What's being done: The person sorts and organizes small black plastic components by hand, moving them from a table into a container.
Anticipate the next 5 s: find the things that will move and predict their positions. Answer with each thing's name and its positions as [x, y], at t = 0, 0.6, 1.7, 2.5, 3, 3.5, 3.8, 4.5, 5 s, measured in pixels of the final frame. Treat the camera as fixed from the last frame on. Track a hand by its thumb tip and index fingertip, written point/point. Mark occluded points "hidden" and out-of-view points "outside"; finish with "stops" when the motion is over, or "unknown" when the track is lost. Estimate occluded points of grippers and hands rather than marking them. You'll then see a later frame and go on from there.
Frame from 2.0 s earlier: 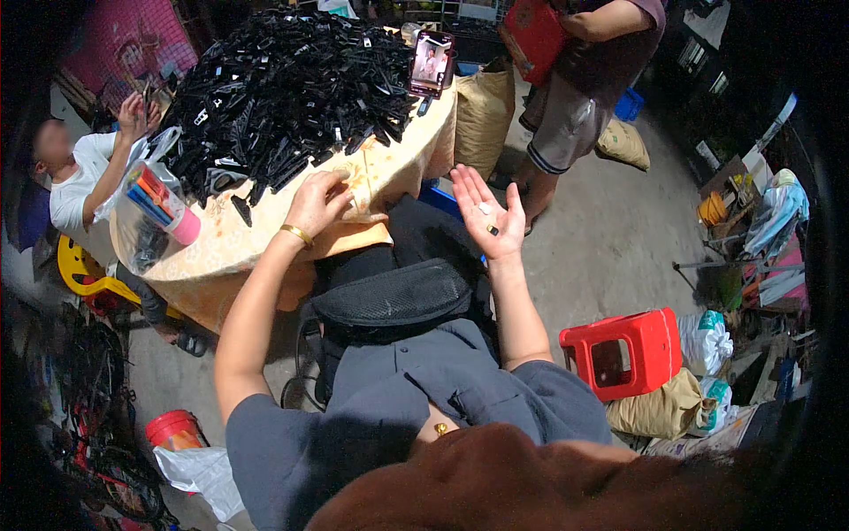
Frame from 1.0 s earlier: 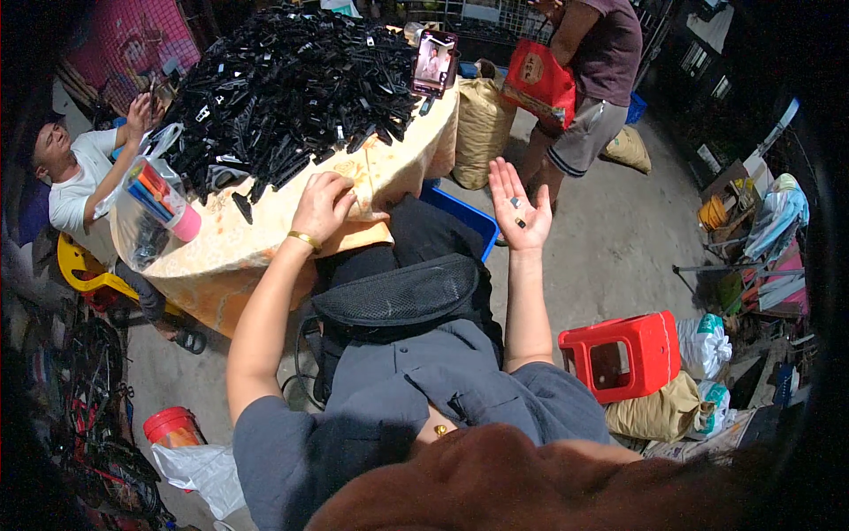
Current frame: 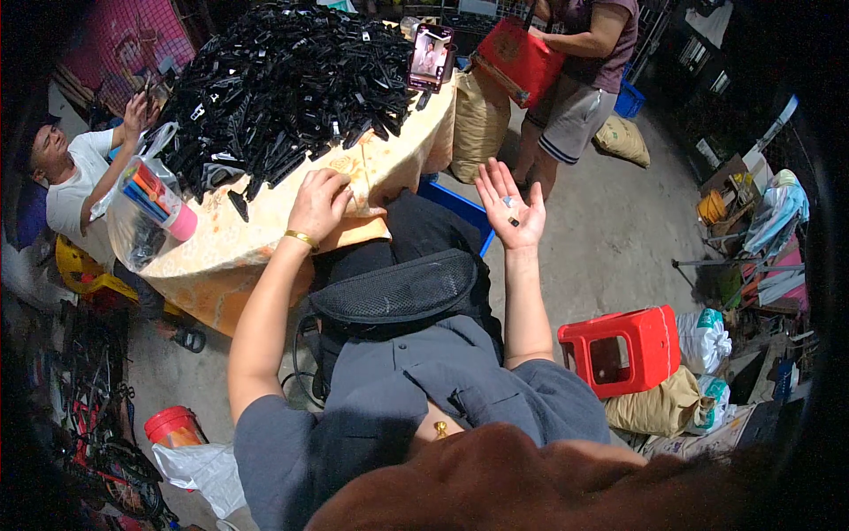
left hand: [348, 191]/[345, 181] [347, 192]/[346, 182] [346, 193]/[345, 181] [348, 192]/[346, 183] [293, 179]/[357, 147] [345, 257]/[551, 239] [314, 277]/[537, 237] [363, 194]/[468, 190] [311, 172]/[307, 158]
right hand: [537, 181]/[499, 161] [535, 185]/[500, 166] [531, 194]/[497, 177] [531, 196]/[499, 179] [525, 196]/[494, 182] [525, 191]/[494, 179] [513, 182]/[481, 170] [520, 188]/[488, 175] [517, 189]/[485, 176]

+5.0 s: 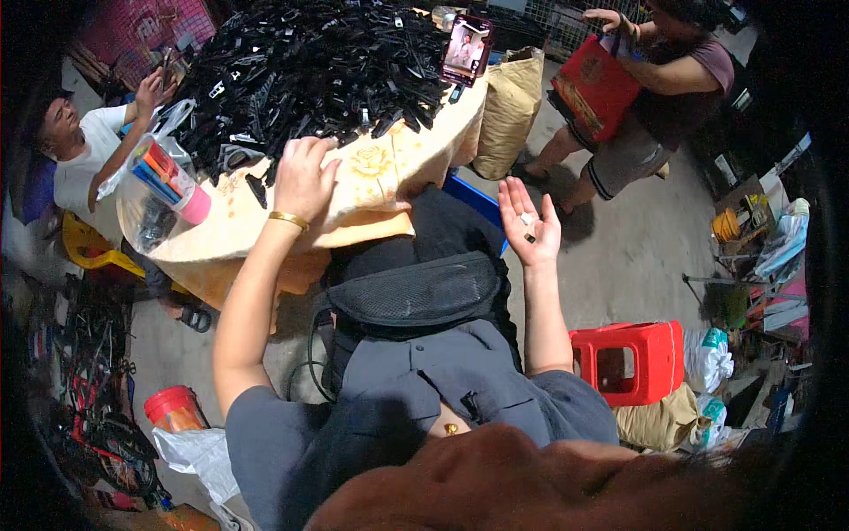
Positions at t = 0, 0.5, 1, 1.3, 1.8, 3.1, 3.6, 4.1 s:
left hand: [336, 161]/[333, 145] [311, 170]/[307, 154] stops

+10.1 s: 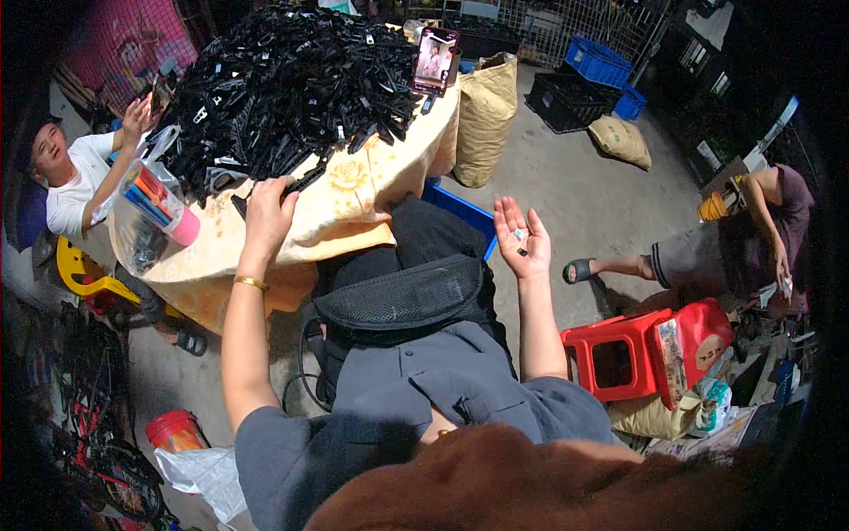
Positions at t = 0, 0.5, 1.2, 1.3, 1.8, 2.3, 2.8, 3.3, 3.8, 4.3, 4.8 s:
small memory cards: hidden hidden [523, 242] [524, 242] [525, 241] [526, 241] [525, 242] [524, 237] [524, 231] [525, 226] [528, 222]

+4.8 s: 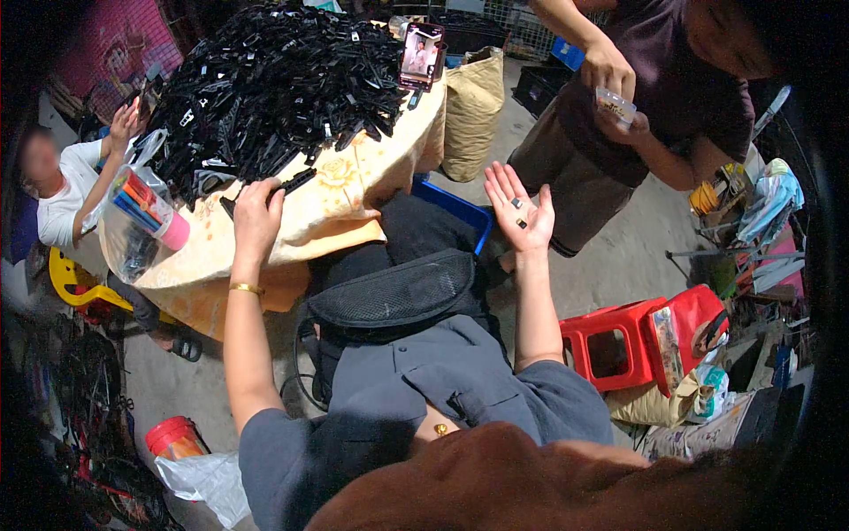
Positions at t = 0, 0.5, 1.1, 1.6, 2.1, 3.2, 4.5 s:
small memory cards: [519, 215] [521, 214] [524, 215] [516, 215] [485, 232] [472, 231] [478, 246]
right hand: [546, 184]/[504, 165] [546, 184]/[507, 164] [553, 185]/[512, 166] [552, 187]/[501, 165] [517, 189]/[464, 177] [499, 190]/[451, 185] [504, 189]/[445, 180]

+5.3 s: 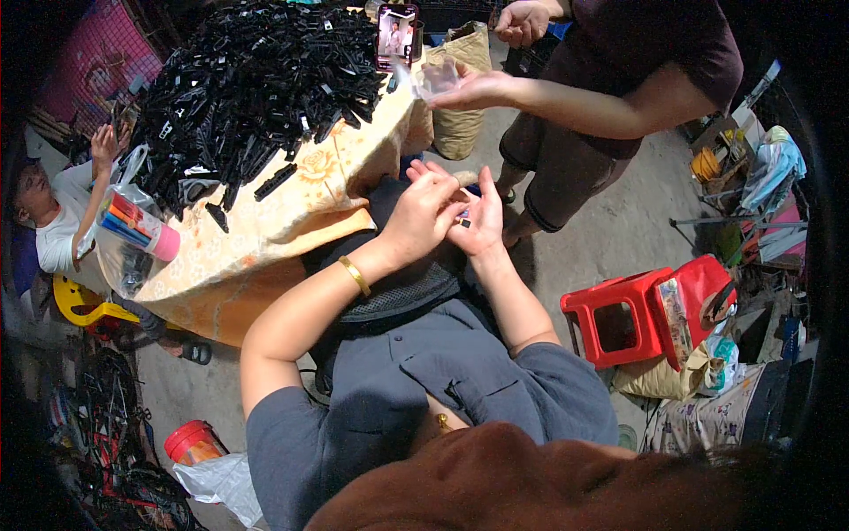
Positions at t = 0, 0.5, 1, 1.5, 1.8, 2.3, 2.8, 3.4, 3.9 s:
small memory cards: [463, 220] [468, 202] [406, 152] [359, 155] [354, 162] [364, 187] [363, 183] [368, 189] [385, 229]
small clear plastic box: [434, 78] [379, 110] [336, 154] [358, 194] [359, 193] [363, 192] [362, 188] [364, 188] [382, 227]
left hand: [457, 205]/[466, 176] [357, 92]/[370, 105] [309, 131]/[327, 125] [312, 166]/[342, 158] [310, 164]/[343, 162] [309, 162]/[343, 148] [309, 158]/[346, 149] [303, 163]/[341, 154] [340, 169]/[380, 173]
right hand: [487, 166]/[428, 163] [491, 161]/[447, 155] [415, 108]/[383, 108] [370, 110]/[346, 132] [361, 109]/[341, 144] [343, 117]/[326, 161] [358, 104]/[315, 149] [376, 101]/[341, 98] [402, 252]/[368, 154]

